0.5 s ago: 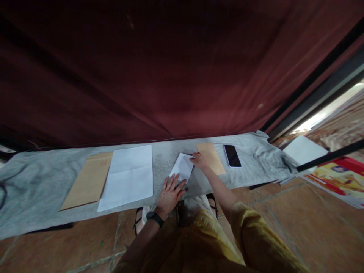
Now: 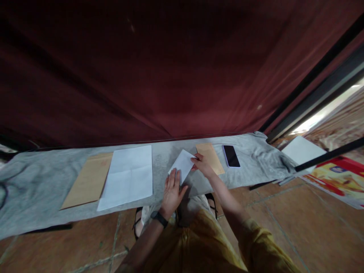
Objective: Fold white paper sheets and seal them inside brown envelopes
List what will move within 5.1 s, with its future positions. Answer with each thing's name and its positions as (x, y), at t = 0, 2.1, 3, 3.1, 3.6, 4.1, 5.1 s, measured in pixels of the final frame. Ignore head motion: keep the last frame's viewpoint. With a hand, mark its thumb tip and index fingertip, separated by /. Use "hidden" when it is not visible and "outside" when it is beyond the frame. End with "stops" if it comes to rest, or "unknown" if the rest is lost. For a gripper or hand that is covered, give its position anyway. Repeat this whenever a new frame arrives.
folded white paper: (183, 165) (187, 172) stops
brown envelope: (90, 179) (90, 179) (90, 179) (90, 179) (87, 178) (104, 181) (144, 188)
left hand: (185, 186)/(179, 171) (178, 177)/(176, 177) (119, 178)/(105, 173) (108, 181)/(88, 178) (93, 189)/(67, 185) unknown
right hand: (189, 159)/(190, 160) (201, 174)/(202, 172) (187, 187)/(185, 178) (187, 187)/(185, 178) (188, 187)/(185, 178) (188, 187)/(185, 178) (176, 185)/(173, 185)

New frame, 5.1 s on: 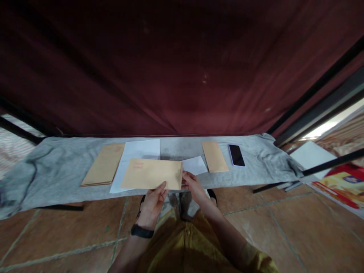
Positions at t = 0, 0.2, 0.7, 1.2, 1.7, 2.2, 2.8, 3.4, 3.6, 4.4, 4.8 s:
brown envelope: (153, 174) (159, 174) (166, 172) (173, 179) (170, 180) (169, 177) (169, 177) (163, 172) (160, 171) (156, 173) (156, 174)
left hand: (167, 184)/(162, 178) (168, 184)/(164, 178) (174, 191)/(172, 190) (177, 198)/(177, 168) (173, 197)/(177, 170) (173, 191)/(177, 167) (170, 190)/(178, 168) (164, 187)/(170, 164) (162, 186)/(166, 163) (159, 188)/(163, 164) (159, 188)/(164, 164)
right hand: (183, 175)/(180, 176) (182, 178)/(182, 177) (182, 177)/(180, 178) (187, 182)/(183, 181) (187, 183)/(183, 182) (191, 177)/(188, 175) (185, 181)/(182, 180) (196, 167)/(194, 165) (201, 169)/(202, 163) stops

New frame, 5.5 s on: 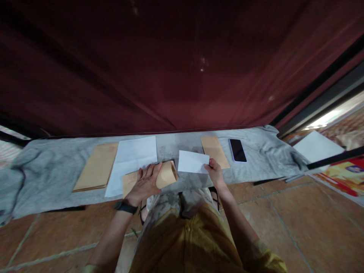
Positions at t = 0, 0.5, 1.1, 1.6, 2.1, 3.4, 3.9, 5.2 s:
folded white paper: (193, 162) (190, 170) (190, 171) (193, 172) (190, 170) (185, 167) hidden hidden
brown envelope: (151, 178) (152, 177) (153, 176) (160, 173) (160, 175) stops
left hand: (156, 189)/(160, 164) (160, 187)/(163, 163) (160, 185)/(170, 163) (167, 184)/(177, 162) (167, 186)/(173, 162) (169, 187)/(173, 162) (168, 187)/(174, 164) (176, 186)/(174, 167)
right hand: (205, 166)/(205, 166) (201, 170)/(201, 170) (201, 172)/(200, 171) (200, 174)/(199, 172) (200, 172)/(200, 173) (187, 173)/(184, 175) stops

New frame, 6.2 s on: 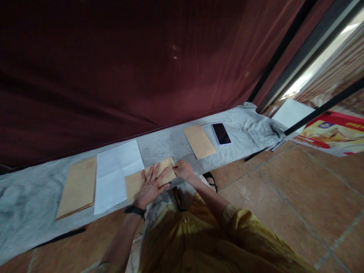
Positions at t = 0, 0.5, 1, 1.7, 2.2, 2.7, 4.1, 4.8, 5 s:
brown envelope: (151, 177) (151, 179) (149, 181) (150, 180) (148, 176) (168, 153) stops
left hand: (167, 184)/(167, 170) (168, 184)/(169, 171) (168, 184)/(172, 173) (171, 185)/(175, 176) (173, 188)/(174, 177) (176, 187)/(174, 174) (179, 185)/(172, 173) (176, 186)/(168, 174) (175, 187)/(168, 175)
right hand: (175, 168)/(175, 169) (177, 168)/(175, 168) (177, 169)/(173, 170) (172, 164)/(170, 162) (167, 160)/(170, 159) (181, 166)/(187, 167) (182, 179)/(179, 169) (178, 182)/(172, 172) (176, 183)/(171, 173)

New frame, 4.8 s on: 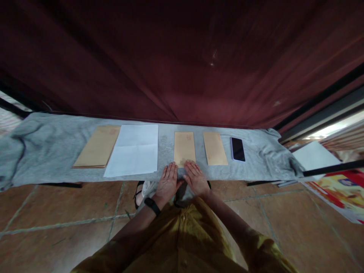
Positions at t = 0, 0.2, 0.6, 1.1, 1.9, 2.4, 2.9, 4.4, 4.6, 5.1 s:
brown envelope: (185, 149) (185, 149) (184, 149) (185, 150) (185, 149) (185, 147) (189, 148) (214, 146) stops
left hand: (181, 180)/(178, 167) (180, 181)/(178, 167) (184, 180)/(187, 167) (184, 180)/(183, 168) (176, 166)/(175, 160) (181, 164)/(178, 166) (193, 163)/(190, 165) (210, 160)/(208, 160) (209, 161)/(208, 159) (208, 159)/(208, 156)
right hand: (185, 177)/(183, 166) (183, 178)/(181, 167) (188, 176)/(185, 166) (188, 177)/(189, 166) (191, 175)/(192, 165) (191, 174)/(193, 164) (196, 166)/(193, 160) unknown

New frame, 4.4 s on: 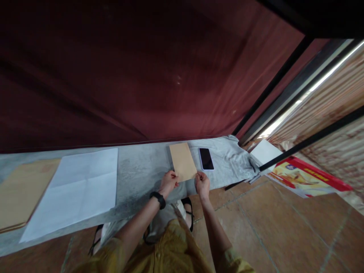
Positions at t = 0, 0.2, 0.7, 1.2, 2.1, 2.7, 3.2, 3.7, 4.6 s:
creased white paper sheet: (80, 187) (80, 187) (80, 187) (80, 187) (80, 187) (80, 187) (80, 187) (78, 188) (140, 187)
left hand: (180, 177)/(178, 178) (179, 178)/(178, 177) (178, 177)/(178, 174) (180, 184)/(182, 180) (148, 195)/(145, 184) (87, 220)/(65, 213) (86, 220)/(64, 214) (86, 220)/(63, 214) (108, 202)/(106, 192)

